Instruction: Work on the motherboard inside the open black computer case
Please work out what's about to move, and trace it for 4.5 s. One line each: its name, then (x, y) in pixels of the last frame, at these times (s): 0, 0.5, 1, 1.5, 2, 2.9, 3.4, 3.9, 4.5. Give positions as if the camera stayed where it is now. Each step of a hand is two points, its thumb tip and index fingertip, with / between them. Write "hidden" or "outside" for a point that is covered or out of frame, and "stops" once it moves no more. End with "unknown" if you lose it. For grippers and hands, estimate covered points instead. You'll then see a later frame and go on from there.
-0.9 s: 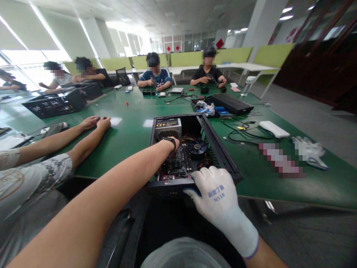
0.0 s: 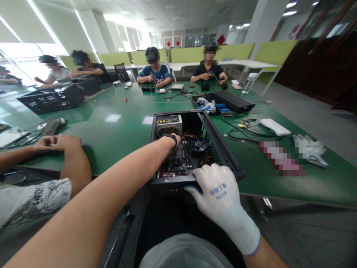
left hand: (179, 155)/(177, 147) (174, 157)/(175, 146) (171, 155)/(174, 148) (180, 154)/(177, 147) (172, 156)/(172, 150) unknown

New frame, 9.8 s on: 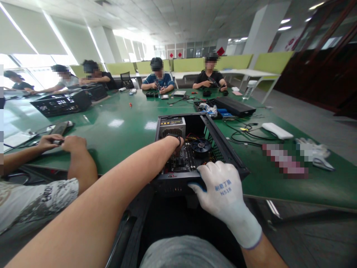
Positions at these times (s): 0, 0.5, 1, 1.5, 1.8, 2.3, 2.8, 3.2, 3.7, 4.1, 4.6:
open black computer case: (195, 155) (195, 155) (195, 155) (194, 154) (189, 143) (177, 112) (176, 111) (181, 124) (190, 152) (195, 160) (194, 159)
left hand: (179, 158)/(177, 151) (177, 158)/(175, 152) (184, 154)/(181, 149) (193, 135)/(185, 138) (183, 110)/(182, 118) (166, 115)/(168, 121) (158, 121)/(159, 124) (166, 119)/(165, 115) (180, 152)/(178, 144) (173, 162)/(175, 152) (175, 163)/(176, 151)
right hand: (192, 182)/(201, 175) (192, 182)/(201, 175) (192, 182)/(202, 176) (193, 182)/(202, 175) (188, 161)/(197, 156) (175, 119)/(181, 113) (175, 118)/(179, 113) (178, 135)/(184, 130) (190, 179)/(196, 172) (193, 192)/(199, 184) (194, 192)/(199, 183)

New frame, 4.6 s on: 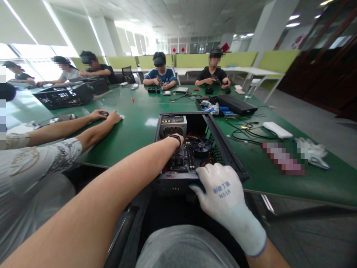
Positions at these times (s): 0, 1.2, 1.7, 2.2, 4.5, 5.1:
open black computer case: (196, 153) (196, 153) (196, 153) (196, 153) (194, 152) (184, 119)
left hand: (176, 157)/(178, 147) (182, 145)/(181, 142) (180, 156)/(179, 147) (178, 157)/(178, 148) (193, 137)/(187, 138) (175, 98)/(174, 107)
right hand: (195, 183)/(200, 176) (195, 184)/(199, 176) (195, 184)/(200, 175) (195, 184)/(199, 175) (195, 180)/(200, 174) (183, 128)/(188, 122)

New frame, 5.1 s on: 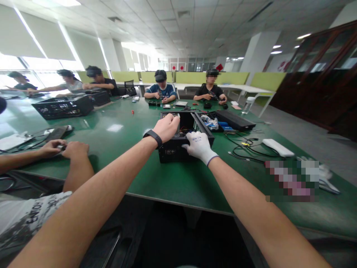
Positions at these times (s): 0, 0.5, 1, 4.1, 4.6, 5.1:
open black computer case: (185, 136) (181, 124) (184, 130) (195, 171) stops
left hand: (177, 117)/(175, 125) (171, 122)/(169, 129) (172, 123)/(171, 126) unknown
right hand: (183, 145)/(188, 138) (182, 130)/(185, 125) (181, 139)/(186, 133) (193, 203)/(199, 194) (193, 204)/(199, 195) (193, 199)/(200, 191)

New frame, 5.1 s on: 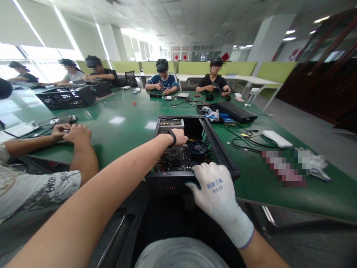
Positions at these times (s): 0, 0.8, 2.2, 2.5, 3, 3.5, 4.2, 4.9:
open black computer case: (190, 155) (181, 119) (194, 157) stops
left hand: (186, 138)/(181, 138) (179, 114)/(177, 123) (175, 160)/(176, 153) (171, 159)/(176, 152) (174, 160)/(177, 153) stops
right hand: (190, 180)/(196, 173) (182, 125)/(186, 119) (196, 187)/(200, 179) stops

